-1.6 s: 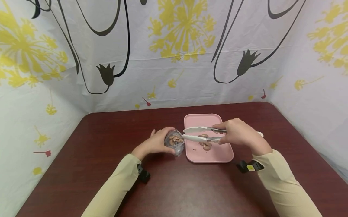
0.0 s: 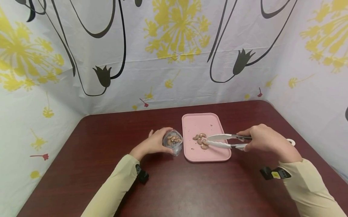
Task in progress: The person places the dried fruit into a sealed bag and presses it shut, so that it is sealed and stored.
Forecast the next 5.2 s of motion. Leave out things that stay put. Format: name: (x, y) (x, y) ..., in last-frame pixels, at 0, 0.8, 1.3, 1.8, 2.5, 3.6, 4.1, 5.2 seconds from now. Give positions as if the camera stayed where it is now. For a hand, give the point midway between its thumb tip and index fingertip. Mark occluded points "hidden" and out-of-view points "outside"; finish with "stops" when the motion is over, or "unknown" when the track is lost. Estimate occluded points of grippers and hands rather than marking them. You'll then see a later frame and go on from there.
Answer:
white-tipped metal tongs: (229, 141) (229, 141) (228, 141) (226, 138) (213, 136) (195, 135) (200, 136) (218, 139)
brown dried fruit piece: (206, 143) (204, 142) (204, 141) (202, 138) (187, 134) (170, 138) hidden hidden
right hand: (244, 142) (242, 142) (240, 142) (238, 140) (225, 137) (206, 138) (212, 138) (230, 141)

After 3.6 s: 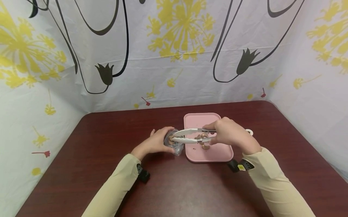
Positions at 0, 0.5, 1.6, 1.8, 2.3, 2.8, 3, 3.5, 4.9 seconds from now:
white-tipped metal tongs: (197, 135) (202, 136) (221, 139) (224, 140) (231, 144) (231, 147) (231, 146) (231, 146) (203, 136)
brown dried fruit piece: (206, 147) (206, 147) (206, 147) (206, 147) (206, 147) (205, 148) (205, 147) (204, 147) (176, 138)
right hand: (208, 138) (214, 138) (233, 142) (237, 142) (244, 146) (244, 148) (244, 148) (244, 149) (215, 139)

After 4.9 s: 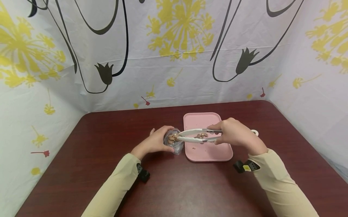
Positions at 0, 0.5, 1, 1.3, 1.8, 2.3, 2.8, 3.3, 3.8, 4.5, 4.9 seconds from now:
white-tipped metal tongs: (202, 135) (199, 135) (203, 134) (207, 134) (214, 136) (222, 139) (226, 142) (224, 142) (225, 142) (222, 140) (214, 136)
brown dried fruit piece: (201, 141) (201, 141) (201, 141) (201, 141) (201, 141) (201, 141) (201, 141) (200, 141) (201, 141) (196, 139) (187, 134)
right hand: (214, 138) (211, 137) (215, 137) (219, 136) (227, 138) (234, 141) (239, 144) (237, 145) (238, 144) (235, 142) (226, 138)

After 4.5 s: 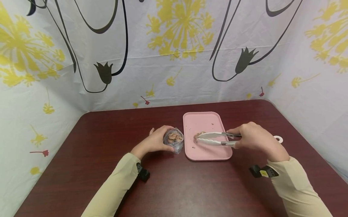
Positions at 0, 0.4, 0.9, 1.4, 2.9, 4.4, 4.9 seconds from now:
white-tipped metal tongs: (221, 139) (213, 135) (199, 134) (197, 133) (219, 132) (227, 134) (226, 134)
brown dried fruit piece: (196, 138) (187, 134) (174, 135) (171, 135) hidden hidden hidden
right hand: (234, 141) (226, 137) (212, 136) (210, 135) (230, 135) (239, 137) (237, 136)

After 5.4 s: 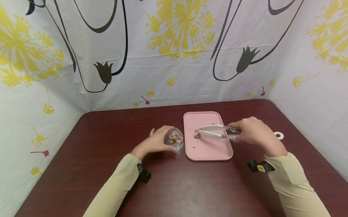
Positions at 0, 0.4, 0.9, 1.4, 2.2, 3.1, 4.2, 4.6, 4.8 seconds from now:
white-tipped metal tongs: (222, 132) (212, 131) (199, 132) (195, 134) (195, 133) (212, 131) (220, 135) stops
brown dried fruit piece: (197, 131) (186, 130) (174, 133) (170, 137) hidden hidden hidden hidden hidden
right hand: (234, 135) (225, 133) (213, 134) (207, 138) (209, 136) (225, 132) (231, 139) stops

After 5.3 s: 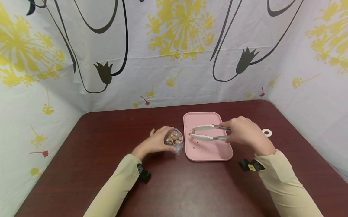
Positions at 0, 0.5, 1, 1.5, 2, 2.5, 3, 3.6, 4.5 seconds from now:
white-tipped metal tongs: (214, 133) (204, 132) (196, 136) (194, 136) (198, 133) (207, 131) (216, 131) (226, 132) (244, 126)
pair of brown dried fruit pieces: (192, 133) (182, 133) (173, 137) (171, 138) hidden hidden hidden hidden hidden
right hand: (226, 135) (217, 135) (210, 139) (208, 139) (211, 136) (219, 133) (227, 133) (235, 138) (246, 129)

